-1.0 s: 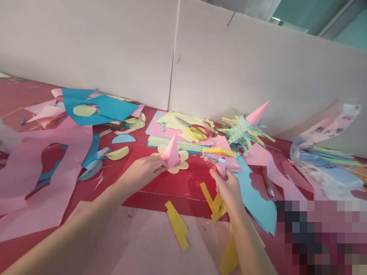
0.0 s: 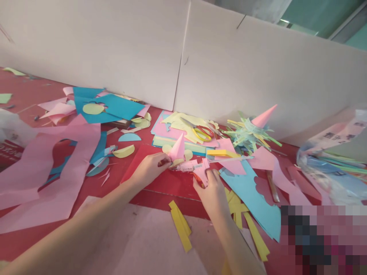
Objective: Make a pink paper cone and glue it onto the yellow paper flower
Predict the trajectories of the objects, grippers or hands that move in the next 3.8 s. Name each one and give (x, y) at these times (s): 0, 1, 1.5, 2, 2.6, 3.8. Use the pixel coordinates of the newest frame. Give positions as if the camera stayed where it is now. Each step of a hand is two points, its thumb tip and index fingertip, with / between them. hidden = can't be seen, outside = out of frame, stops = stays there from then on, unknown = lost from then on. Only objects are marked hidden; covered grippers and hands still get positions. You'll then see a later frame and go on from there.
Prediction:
pink hot glue gun: (197, 168) (197, 168) (199, 167) (203, 168) (207, 167) (209, 166)
right hand: (197, 176)/(201, 177) (198, 177)/(200, 177) (200, 177)/(201, 176) (204, 178)/(206, 176) (208, 177)/(209, 173) (209, 176)/(210, 173)

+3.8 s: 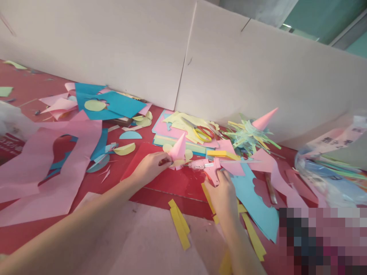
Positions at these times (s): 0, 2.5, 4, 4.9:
pink hot glue gun: (209, 167) hidden (217, 167) (217, 167)
left hand: (169, 163)/(169, 165) (186, 192)/(187, 174) (181, 182)/(187, 176) (178, 179)/(185, 176)

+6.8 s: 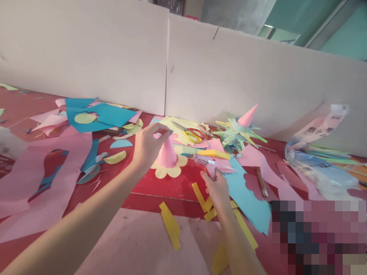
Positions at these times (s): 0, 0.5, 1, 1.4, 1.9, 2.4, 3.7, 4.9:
pink paper cone on yellow paper flower: (168, 157) (165, 156) (162, 151) (165, 157) (166, 156) (166, 156) (166, 155) (166, 153)
pink hot glue gun: (209, 165) (209, 166) (209, 166) (209, 165) (208, 165) (207, 166) (206, 166) (191, 168)
left hand: (168, 133)/(170, 133) (168, 133)/(170, 132) (162, 131)/(164, 131) (165, 141)/(165, 134) (166, 175)/(171, 175) (168, 178)/(170, 175) (170, 177)/(170, 169) (161, 165)/(163, 168)
right hand: (203, 171)/(206, 173) (203, 171)/(206, 173) (202, 171)/(206, 174) (202, 171)/(206, 173) (202, 171)/(205, 174) (201, 172)/(206, 176) (200, 172)/(205, 177) (191, 177)/(194, 176)

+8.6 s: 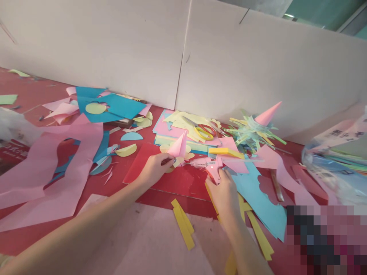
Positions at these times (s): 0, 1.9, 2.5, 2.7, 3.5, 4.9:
pink hot glue gun: (210, 166) hidden (223, 164) stops
left hand: (173, 161)/(174, 163) (179, 171)/(184, 166) (173, 175)/(179, 172) (172, 175)/(177, 172) (169, 180)/(176, 172) (183, 177)/(182, 166)

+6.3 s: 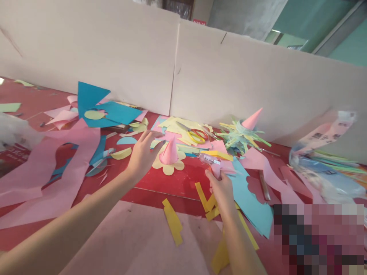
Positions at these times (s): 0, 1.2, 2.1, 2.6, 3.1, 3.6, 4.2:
pink hot glue gun: (213, 163) (210, 165) (198, 168) (191, 166) stops
left hand: (163, 142)/(165, 138) (164, 164)/(163, 167) (162, 161)/(164, 162) stops
right hand: (207, 170)/(209, 173) (203, 171)/(209, 178) (196, 176)/(203, 180) (190, 176)/(194, 176) stops

